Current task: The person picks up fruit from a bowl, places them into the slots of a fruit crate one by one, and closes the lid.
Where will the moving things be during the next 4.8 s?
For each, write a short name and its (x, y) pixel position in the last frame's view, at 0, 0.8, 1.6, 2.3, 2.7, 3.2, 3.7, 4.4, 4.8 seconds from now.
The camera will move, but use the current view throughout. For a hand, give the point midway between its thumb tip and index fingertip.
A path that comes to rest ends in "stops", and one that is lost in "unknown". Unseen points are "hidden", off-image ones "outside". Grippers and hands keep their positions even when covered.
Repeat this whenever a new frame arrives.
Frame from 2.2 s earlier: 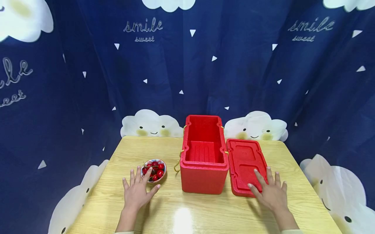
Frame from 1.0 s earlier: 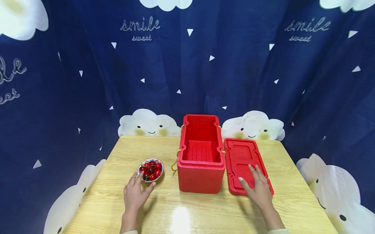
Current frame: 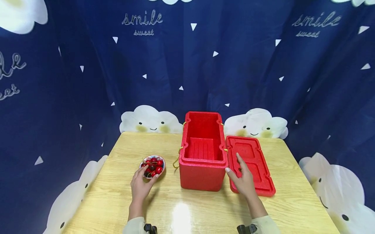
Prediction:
dark red cherry: hidden (147, 172) (147, 172) (146, 171) (146, 169) (146, 169) (148, 168) (160, 158) (170, 153)
left hand: (154, 170) (154, 168) (155, 168) (154, 167) (153, 167) (152, 167) (152, 166) (161, 159) (171, 153)
right hand: (233, 161) (225, 155) (220, 153) stops

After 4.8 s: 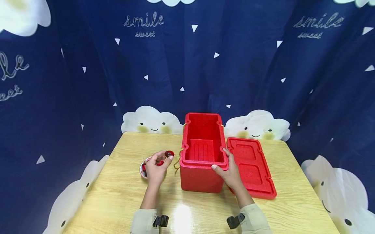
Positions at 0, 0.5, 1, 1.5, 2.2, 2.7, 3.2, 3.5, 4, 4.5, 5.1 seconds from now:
dark red cherry: (169, 154) (178, 147) (182, 139) (185, 133) (192, 132) (194, 135) (203, 135) (206, 137) hidden hidden hidden
left hand: (170, 154) (180, 147) (183, 139) (189, 133) (195, 131) (197, 135) (205, 135) (209, 136) (208, 137) (199, 135) (187, 141)

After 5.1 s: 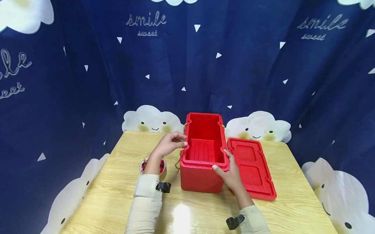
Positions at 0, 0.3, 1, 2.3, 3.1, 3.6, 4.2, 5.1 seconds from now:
left hand: (188, 141) (184, 144) (173, 151) (152, 165) (150, 171) (151, 170) (148, 165) (147, 165)

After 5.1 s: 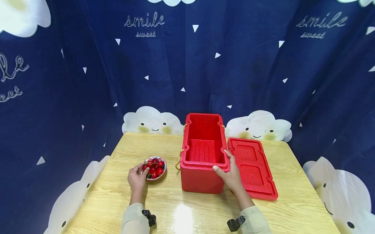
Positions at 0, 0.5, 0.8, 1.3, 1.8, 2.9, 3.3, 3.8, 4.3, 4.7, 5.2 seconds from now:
red cherry: (145, 167) (143, 167) (142, 167) (146, 161) (151, 159) (171, 145) (175, 140) (179, 136) (187, 128) (191, 124) (197, 118)
left hand: (147, 166) (146, 166) (145, 165) (148, 160) (154, 158) (173, 145) (178, 140) (182, 136) (190, 127) (195, 124) (201, 118)

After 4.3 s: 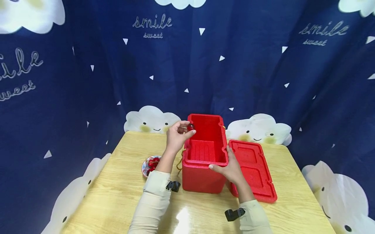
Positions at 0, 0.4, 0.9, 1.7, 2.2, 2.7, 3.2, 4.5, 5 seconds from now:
red cherry: (191, 127) (195, 124) (201, 118) (204, 127) (210, 131) (208, 136) hidden hidden hidden
left hand: (193, 127) (199, 124) (204, 118) (207, 127) (212, 132) (209, 137) (211, 134) (193, 143) (180, 146)

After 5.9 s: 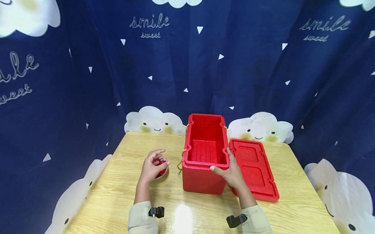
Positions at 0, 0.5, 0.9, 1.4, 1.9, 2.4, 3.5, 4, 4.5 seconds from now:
left hand: (169, 157) (165, 162) (165, 164) (165, 163) (165, 163) (166, 164) (163, 165) (165, 162) (167, 159)

